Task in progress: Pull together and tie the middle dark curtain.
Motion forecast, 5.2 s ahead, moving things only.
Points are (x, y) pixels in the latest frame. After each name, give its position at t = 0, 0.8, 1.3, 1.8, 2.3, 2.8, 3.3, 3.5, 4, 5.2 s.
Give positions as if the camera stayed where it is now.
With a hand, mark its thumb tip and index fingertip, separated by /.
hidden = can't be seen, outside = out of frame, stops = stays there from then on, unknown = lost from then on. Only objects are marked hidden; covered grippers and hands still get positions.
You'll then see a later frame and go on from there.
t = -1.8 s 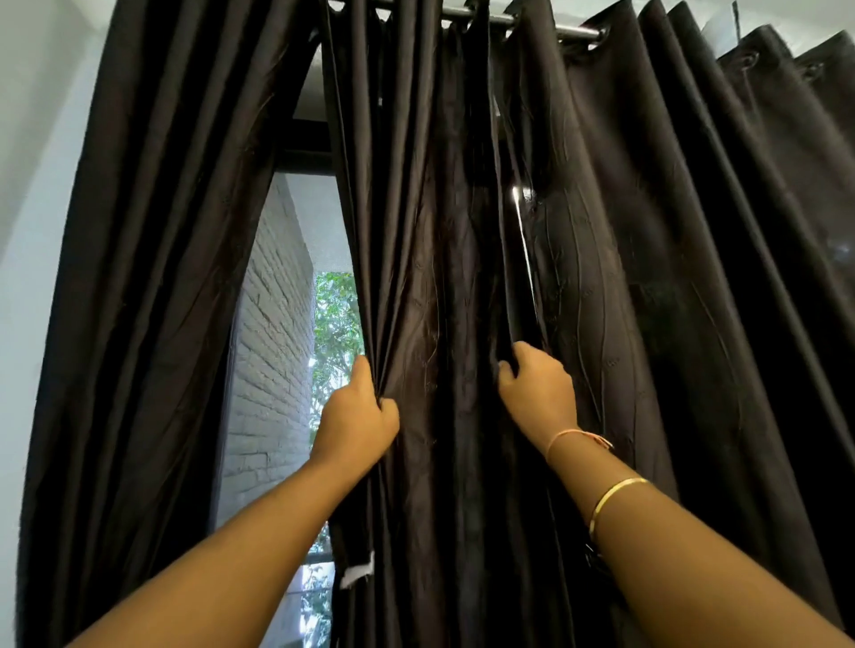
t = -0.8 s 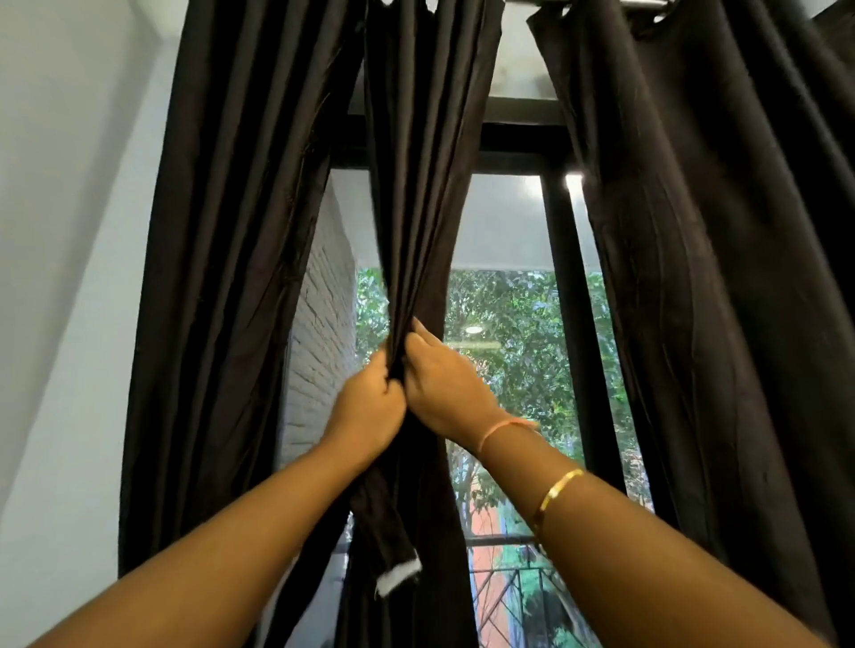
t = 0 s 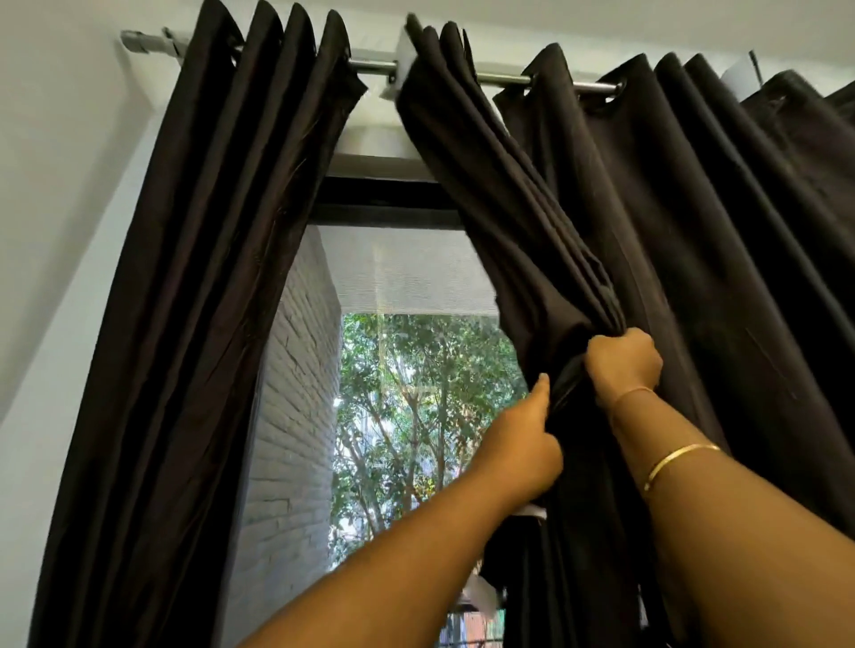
dark brown curtain panel: (561, 321) (450, 351) (474, 429) (479, 461) (479, 466) (482, 461) (480, 470) (473, 469) (463, 481) (461, 488)
dark tieback strap with white tips: (508, 541) (508, 541) (508, 541) (480, 633) (495, 609) (522, 570) (515, 578) (517, 585) (512, 591) (481, 610)
left hand: (539, 433)/(541, 361) (490, 465)/(459, 412) (513, 527)/(485, 456) (466, 542)/(471, 536) (469, 573)/(450, 551) (536, 530)/(506, 530) (475, 535)/(456, 507) (466, 534)/(453, 502) (458, 532)/(454, 501) (451, 555)/(434, 550)
right hand: (603, 343)/(612, 340) (443, 395)/(455, 396) (477, 412)/(485, 410) (487, 452)/(482, 434) (487, 451)/(485, 440) (482, 458)/(485, 448) (498, 459)/(504, 477) (526, 517)/(518, 491) (466, 517)/(438, 526) (464, 554)/(478, 578)

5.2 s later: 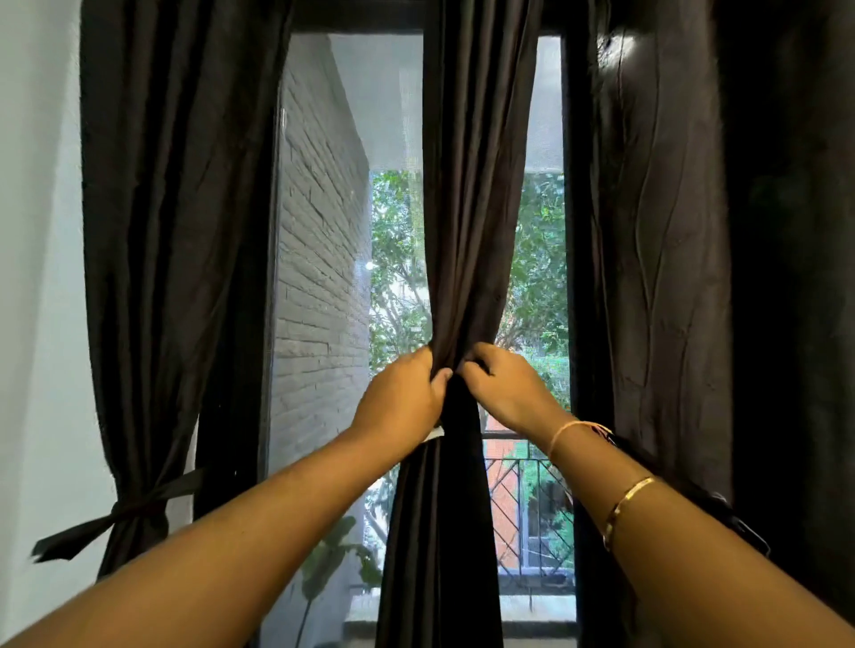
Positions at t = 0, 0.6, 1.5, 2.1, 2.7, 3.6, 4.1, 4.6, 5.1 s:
dark brown curtain panel: (462, 307) (459, 308) (435, 310) (447, 317) (458, 321) (451, 299) (444, 299) (434, 301) (460, 303)
dark tieback strap with white tips: (452, 377) (457, 372) (426, 357) (434, 366) (448, 383) (460, 344) (456, 341) (431, 353) (461, 359)
left hand: (448, 361)/(435, 359) (448, 368)/(429, 369) (418, 349)/(424, 351) (443, 374)/(420, 334) (452, 369)/(454, 365) (465, 362)/(455, 344) (446, 348)/(429, 352) (437, 335)/(426, 352) (464, 326)/(450, 356)
right hand: (462, 363)/(472, 380) (453, 354)/(470, 342) (433, 354)/(435, 354) (442, 369)/(433, 362) (459, 392)/(446, 370) (451, 314)/(459, 310) (475, 310)/(477, 296) (418, 386)/(444, 370) (450, 384)/(460, 375)

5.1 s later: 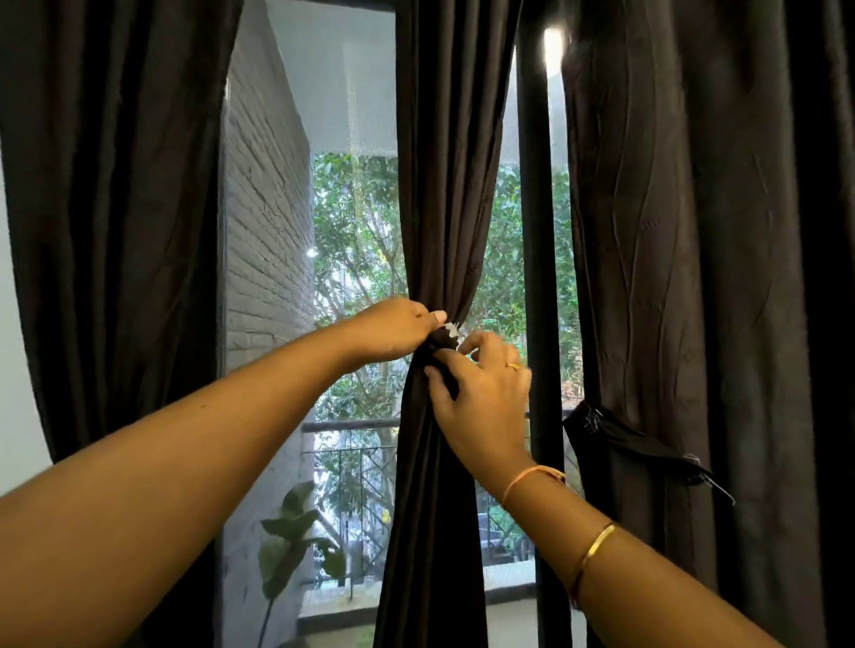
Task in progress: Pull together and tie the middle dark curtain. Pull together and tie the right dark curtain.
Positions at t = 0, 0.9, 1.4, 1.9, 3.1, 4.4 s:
dark brown curtain panel: (441, 287) (444, 301) (451, 307) (455, 307) (457, 255) (545, 183)
left hand: (446, 310)/(430, 340) (441, 330)/(428, 351) (440, 321)/(432, 346) (429, 331)/(436, 332) (430, 336)/(426, 335) (640, 397)/(645, 388)
right hand: (433, 366)/(442, 358) (436, 359)/(445, 378) (471, 349)/(483, 364) (475, 343)/(477, 345) (438, 345)/(441, 343) (664, 337)/(647, 318)

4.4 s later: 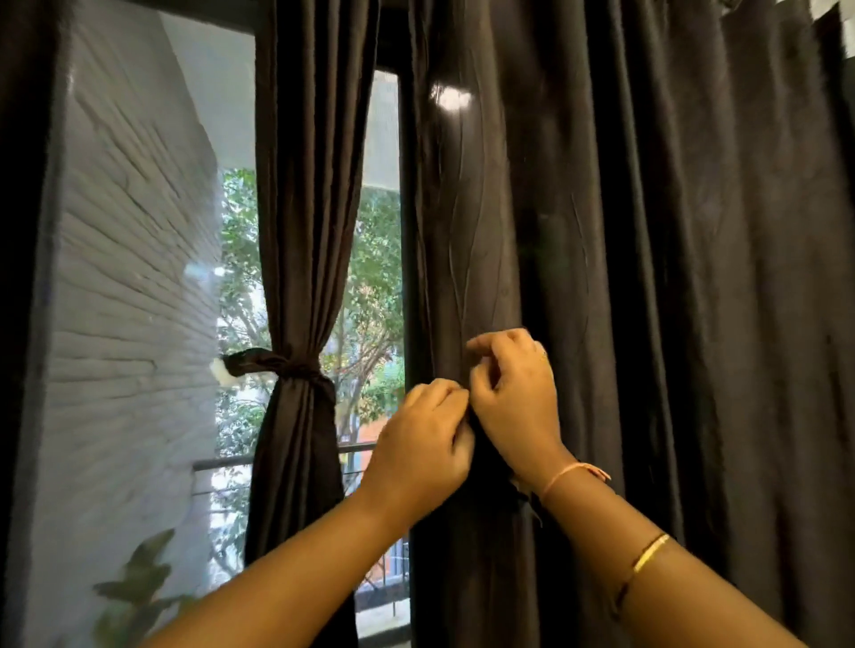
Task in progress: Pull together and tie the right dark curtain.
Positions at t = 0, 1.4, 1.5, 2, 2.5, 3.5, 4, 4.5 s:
dark brown curtain panel with vine pattern: (534, 327) (573, 245) (573, 246) (561, 266) (584, 289) (609, 285) (557, 284) (568, 297)
left hand: (459, 419)/(466, 411) (512, 330)/(486, 286) (511, 328)/(501, 323) (505, 356)/(500, 358) (504, 370)/(490, 305) (514, 347)/(536, 267) (446, 339)/(432, 282) (442, 353)/(440, 298)
right hand: (481, 363)/(468, 346) (528, 319)/(527, 304) (526, 297)/(519, 299) (498, 317)/(509, 339) (508, 329)/(511, 348) (580, 317)/(601, 293) (455, 298)/(449, 290) (525, 337)/(513, 308)

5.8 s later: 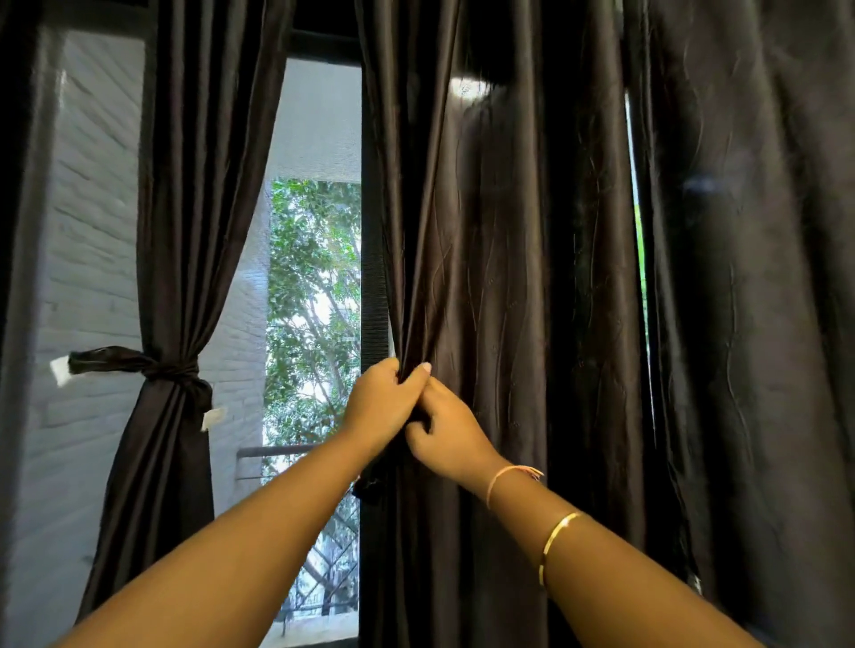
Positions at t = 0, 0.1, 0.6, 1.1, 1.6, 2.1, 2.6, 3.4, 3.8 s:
dark brown curtain panel with vine pattern: (501, 334) (501, 331) (508, 336) (453, 323) (434, 332) (541, 338) (490, 356) (496, 332) (505, 291)
left hand: (418, 363)/(399, 390) (409, 359)/(402, 388) (407, 364)/(404, 388) (330, 360)/(325, 380) (329, 371)/(330, 373) (516, 371)/(506, 356) (451, 392)/(450, 387) (458, 383)/(435, 379) (427, 398)/(410, 353)
right hand: (413, 423)/(396, 397) (426, 410)/(412, 407) (525, 347)/(563, 309) (371, 346)/(362, 334) (351, 365)/(350, 350) (527, 369)/(530, 357) (468, 393)/(467, 391) (444, 440)/(435, 417) (487, 346)/(478, 332)

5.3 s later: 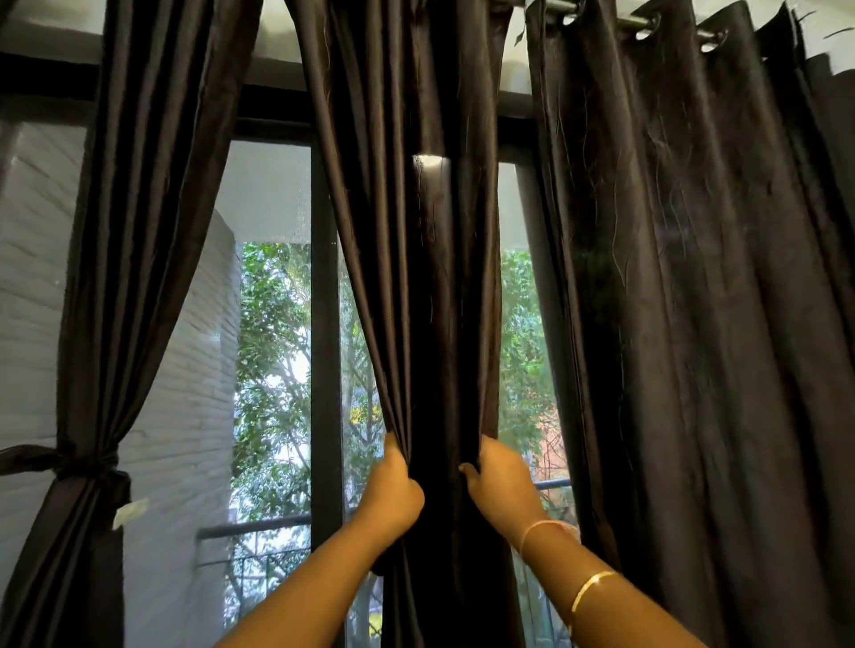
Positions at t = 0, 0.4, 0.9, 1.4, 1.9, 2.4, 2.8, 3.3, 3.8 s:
dark brown curtain panel with vine pattern: (441, 361) (412, 361) (401, 362) (440, 346) (522, 341) (460, 363) (477, 391) (494, 440) (496, 459)
left hand: (410, 476)/(398, 420) (415, 473)/(413, 428) (397, 460)/(375, 414) (464, 457)/(456, 405) (500, 390)/(493, 384) (452, 391)/(456, 387) (472, 456)/(471, 431) (470, 539)/(475, 493) (471, 535)/(458, 541)
right hand: (466, 461)/(460, 440) (417, 484)/(400, 444) (411, 468)/(395, 447) (452, 385)/(448, 388) (524, 388)/(526, 391) (457, 392)/(457, 393) (482, 439)/(472, 429) (504, 490)/(494, 486) (511, 487)/(506, 485)

